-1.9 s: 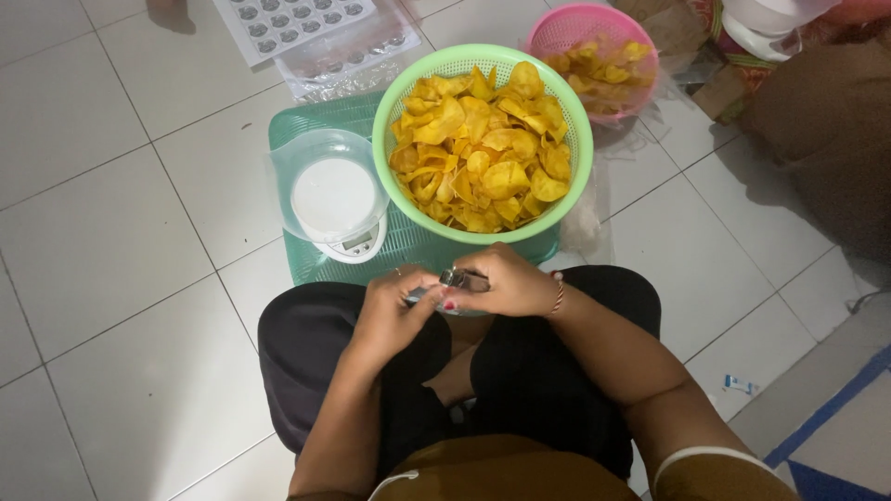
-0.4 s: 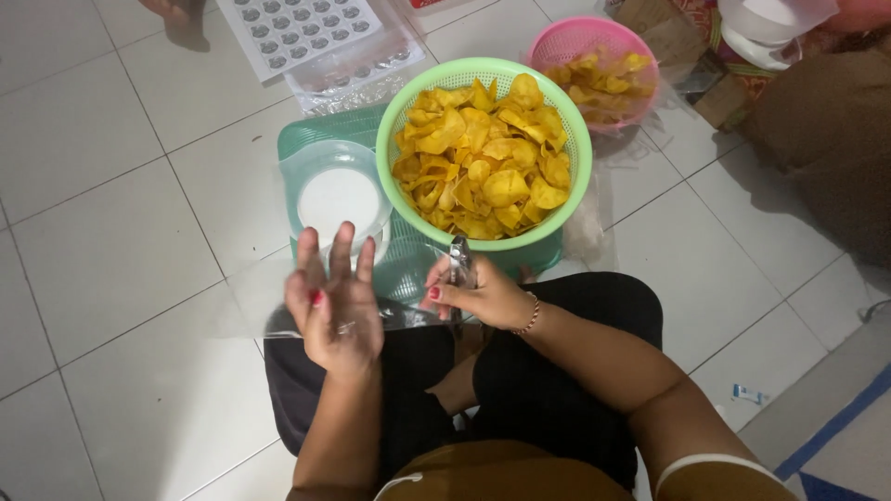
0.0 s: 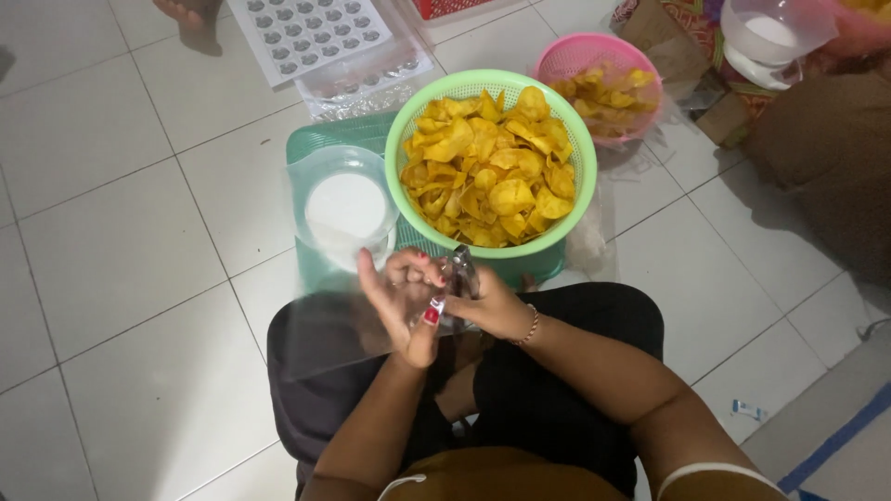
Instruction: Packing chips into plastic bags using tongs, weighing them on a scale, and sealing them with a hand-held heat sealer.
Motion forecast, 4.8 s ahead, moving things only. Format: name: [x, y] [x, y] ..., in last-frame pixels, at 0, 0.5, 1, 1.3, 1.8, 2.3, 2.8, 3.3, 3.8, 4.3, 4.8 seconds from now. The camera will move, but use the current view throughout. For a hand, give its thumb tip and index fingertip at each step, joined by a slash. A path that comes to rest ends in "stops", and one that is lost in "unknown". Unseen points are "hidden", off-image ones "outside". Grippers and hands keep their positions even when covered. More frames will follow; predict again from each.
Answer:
metal tongs: [464, 276] [462, 301] [477, 304] [479, 295] [475, 294] [474, 290] [473, 297] [472, 298] [471, 309] [468, 323] [464, 318]
clear plastic bag: [365, 317] [396, 348] [368, 324] [350, 334] [349, 363] [347, 320] [337, 321] [348, 336] [342, 293] [368, 311] [361, 262]
left hand: [435, 312]/[355, 253] [449, 317]/[426, 268] [409, 312]/[379, 254] [381, 297]/[382, 254] [401, 297]/[410, 255] [399, 285]/[417, 253] [410, 287]/[405, 240] [383, 288]/[394, 244] [413, 296]/[401, 253] [400, 320]/[363, 235] [343, 266]/[336, 223]
right hand: [432, 301]/[431, 284] [444, 300]/[452, 302] [452, 307]/[435, 311] [466, 294]/[421, 282] [462, 281]/[425, 278] [449, 292]/[432, 289] [456, 300]/[424, 273] [452, 298]/[426, 288] [470, 328]/[414, 288] [473, 304]/[416, 292] [443, 316]/[402, 299]

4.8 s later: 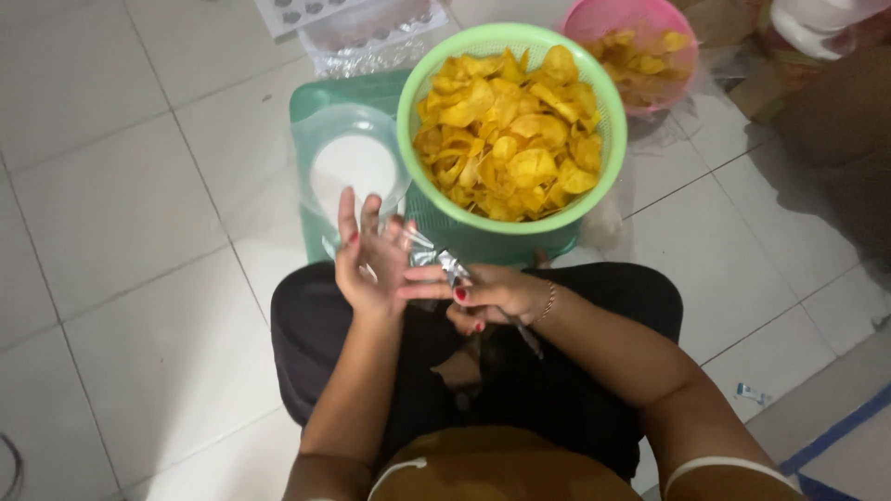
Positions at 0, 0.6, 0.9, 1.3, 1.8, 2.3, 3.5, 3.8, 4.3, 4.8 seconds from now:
metal tongs: [480, 298] [475, 264] [487, 258] [575, 138] [558, 145] [580, 137] [550, 148] [589, 136] [575, 140] [622, 137]
clear plastic bag: [373, 234] [370, 213] [383, 195] [365, 187] [341, 181] [356, 192] stops
left hand: [354, 237]/[347, 190] [391, 222]/[406, 196] [406, 222]/[422, 201] [335, 175]/[363, 164] [328, 187]/[348, 168] stops
right hand: [459, 296]/[414, 275] [454, 263]/[459, 245] [476, 252]/[475, 249] [550, 130]/[570, 108] [529, 181]/[553, 104] [543, 175]/[562, 111] [520, 157]/[542, 135] [553, 143]/[582, 111] [541, 147]/[561, 118] [579, 143]/[603, 123]

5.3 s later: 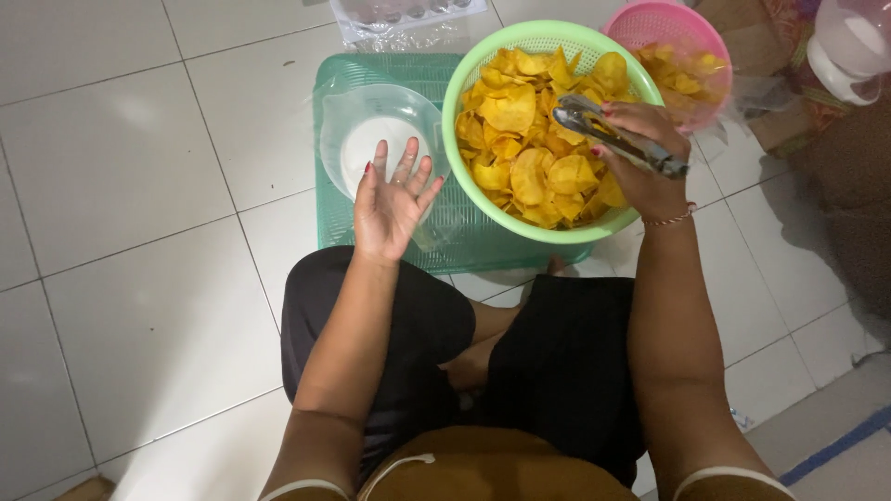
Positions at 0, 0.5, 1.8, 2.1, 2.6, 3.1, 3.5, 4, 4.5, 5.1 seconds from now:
metal tongs: [620, 135] [587, 134] [607, 164] [631, 195] [516, 259] [478, 251] [478, 248] [492, 260] [502, 262] [543, 247]
clear plastic bag: [387, 173] [389, 174] [392, 173] [390, 172] [386, 168] [399, 174] [418, 178] [423, 201] [401, 192] [407, 194]
pointed yellow chip: hidden hidden [523, 131] [466, 205] [429, 199] [409, 172] [418, 163] [411, 184] [369, 163] [376, 165]
left hand: [367, 165]/[384, 146] [370, 166]/[386, 145] [371, 164]/[387, 142] [368, 164]/[383, 142] [376, 165]/[388, 145] [416, 182]/[435, 160] [440, 195]/[465, 190] [382, 182]/[404, 143] [350, 171]/[385, 149] [349, 167]/[382, 151]
right hand: [588, 141]/[608, 117] [564, 140]/[569, 119] [573, 165]/[590, 144] [611, 221]/[615, 187] [488, 261]/[497, 250] [459, 252]/[467, 249] [459, 244]/[464, 236] [468, 262]/[474, 251] [478, 281]/[494, 252] [502, 259]/[526, 231]

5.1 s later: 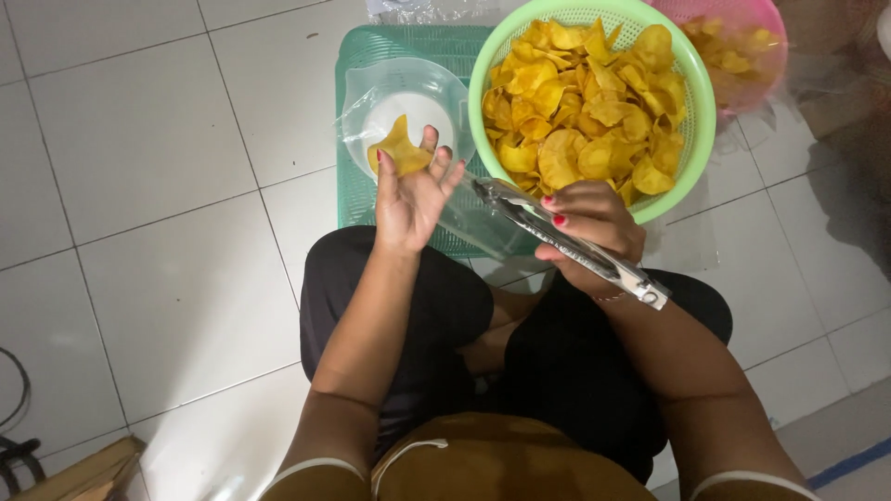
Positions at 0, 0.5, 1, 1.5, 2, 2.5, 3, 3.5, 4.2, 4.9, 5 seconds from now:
metal tongs: [568, 242] [663, 188] [601, 138] [594, 132] [568, 128] [675, 94] [766, 96] [772, 106] [729, 102] [722, 116] [705, 123]
right hand: [524, 252]/[551, 225] [612, 198]/[652, 166] [566, 141]/[588, 120] [560, 146]/[586, 103] [536, 129]/[550, 113] [642, 97]/[673, 72] [736, 87]/[769, 78] [734, 95]/[769, 87] [699, 95]/[719, 91] [684, 107]/[719, 91] [660, 117]/[697, 100]

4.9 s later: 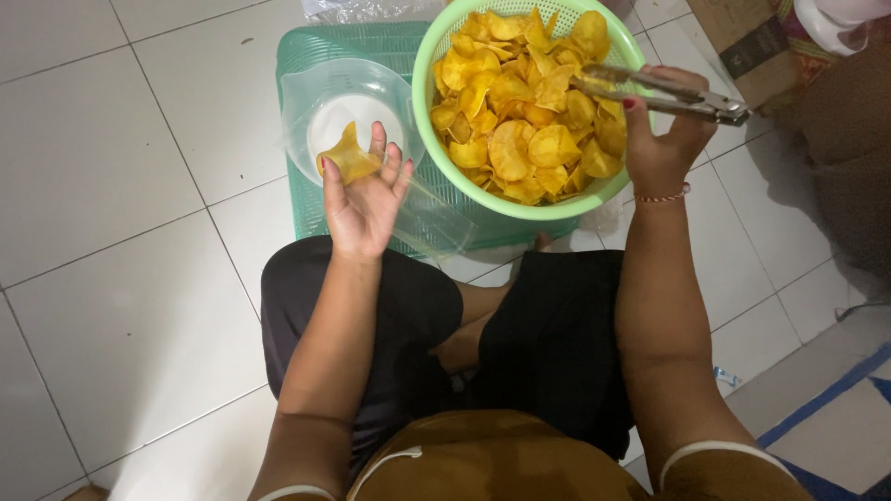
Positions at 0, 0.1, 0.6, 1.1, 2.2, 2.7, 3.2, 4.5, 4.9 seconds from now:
metal tongs: [659, 95] [644, 102] [609, 106] [660, 97] [611, 120] [647, 169] [645, 108] [515, 238] [467, 235]
pointed yellow chip: [348, 154] [348, 154] [347, 154] [347, 154] [347, 154] [346, 158] [346, 156] [353, 156] [367, 156]
small yellow chip: hidden hidden hidden hidden hidden hidden hidden [413, 204] [384, 180]
left hand: [323, 161]/[354, 126] [324, 162]/[353, 126] [323, 161]/[353, 125] [323, 162]/[352, 126] [322, 162]/[351, 126] [321, 164]/[353, 128] [321, 164]/[351, 128] [322, 162]/[361, 139] [343, 162]/[385, 144]
right hand: [622, 88]/[653, 70] [601, 99]/[633, 80] [568, 108]/[604, 85] [625, 88]/[649, 76] [574, 117]/[599, 101] [626, 193]/[628, 163] [607, 106]/[629, 88] [499, 257]/[497, 233] [442, 254]/[452, 229]

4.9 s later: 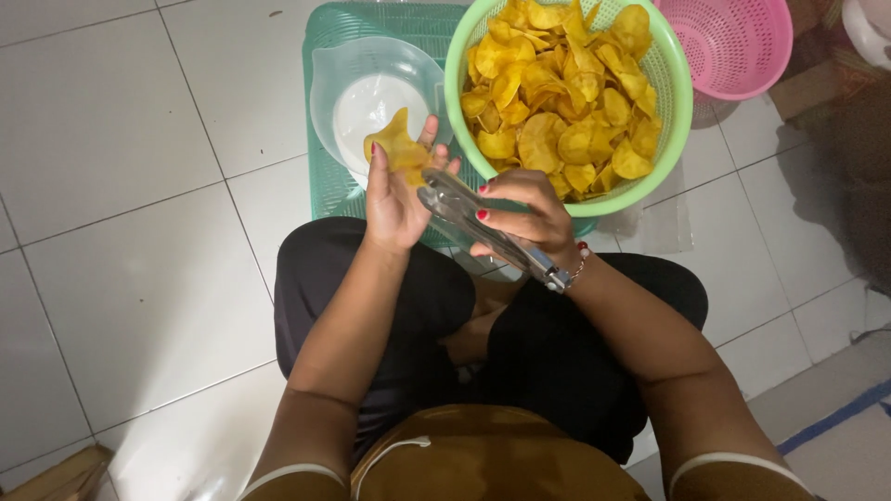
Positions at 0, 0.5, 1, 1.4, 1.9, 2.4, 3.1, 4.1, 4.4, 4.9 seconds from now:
metal tongs: [493, 230] [483, 231] [532, 235] [536, 230] [538, 230] [680, 102] [697, 93] [697, 70] [685, 69] [718, 95]
clear plastic bag: [420, 181] [414, 174] [391, 165] [406, 167] [413, 170] stops
pointed yellow chip: [394, 142] [388, 137] [349, 131] [369, 134] [377, 138] stops
small yellow chip: [414, 167] [403, 150] [363, 141] [383, 143] [390, 148] stops
left hand: [370, 146]/[413, 130] [373, 149]/[413, 129] [324, 139]/[356, 119] [344, 139]/[375, 121] [355, 140]/[386, 127] [360, 146]/[388, 116] stops
right hand: [465, 247]/[479, 222] [454, 235]/[464, 224] [495, 252]/[520, 217] [496, 244]/[520, 212] [503, 238]/[524, 212] [641, 108]/[692, 77] [679, 87]/[694, 75] [674, 71]/[704, 51] [672, 72]/[711, 49] [703, 88]/[719, 73]

